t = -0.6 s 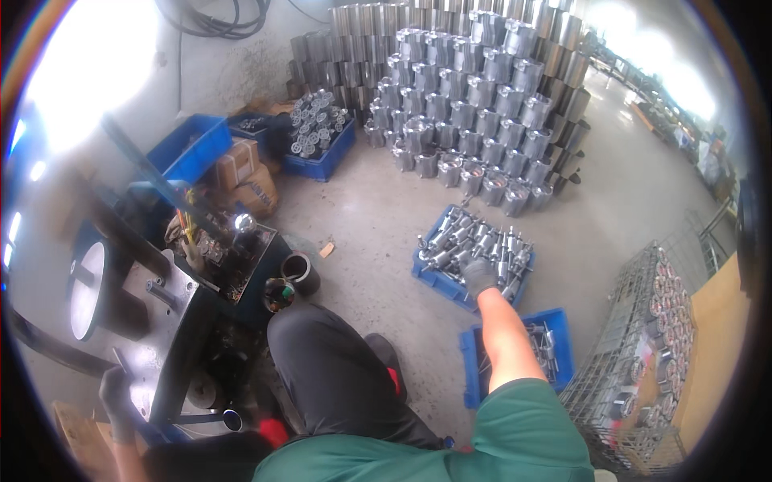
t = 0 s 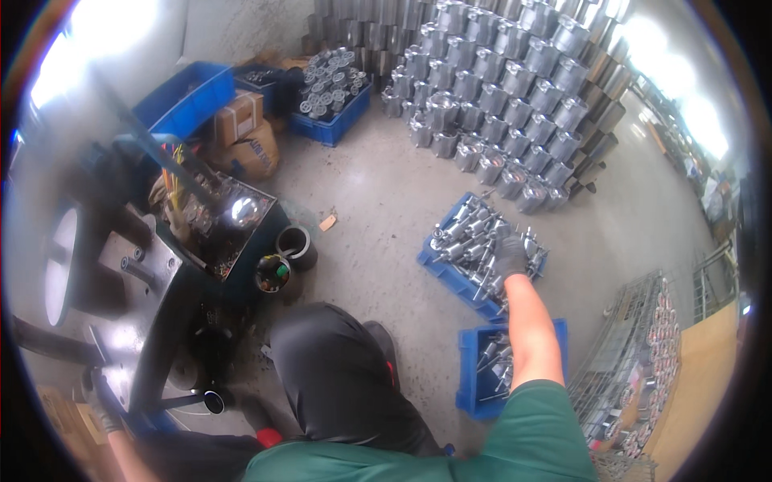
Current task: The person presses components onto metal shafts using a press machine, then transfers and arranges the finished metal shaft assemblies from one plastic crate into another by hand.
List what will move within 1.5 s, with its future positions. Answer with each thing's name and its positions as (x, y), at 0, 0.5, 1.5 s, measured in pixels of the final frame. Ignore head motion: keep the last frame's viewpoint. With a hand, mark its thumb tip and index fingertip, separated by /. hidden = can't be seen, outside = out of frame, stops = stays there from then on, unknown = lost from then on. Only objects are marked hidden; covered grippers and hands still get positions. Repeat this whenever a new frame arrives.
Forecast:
metal shaft assembly: (502, 241) (482, 252) (472, 254)
right hand: (499, 237)/(498, 230) (485, 252)/(480, 246) (460, 269)/(471, 250)

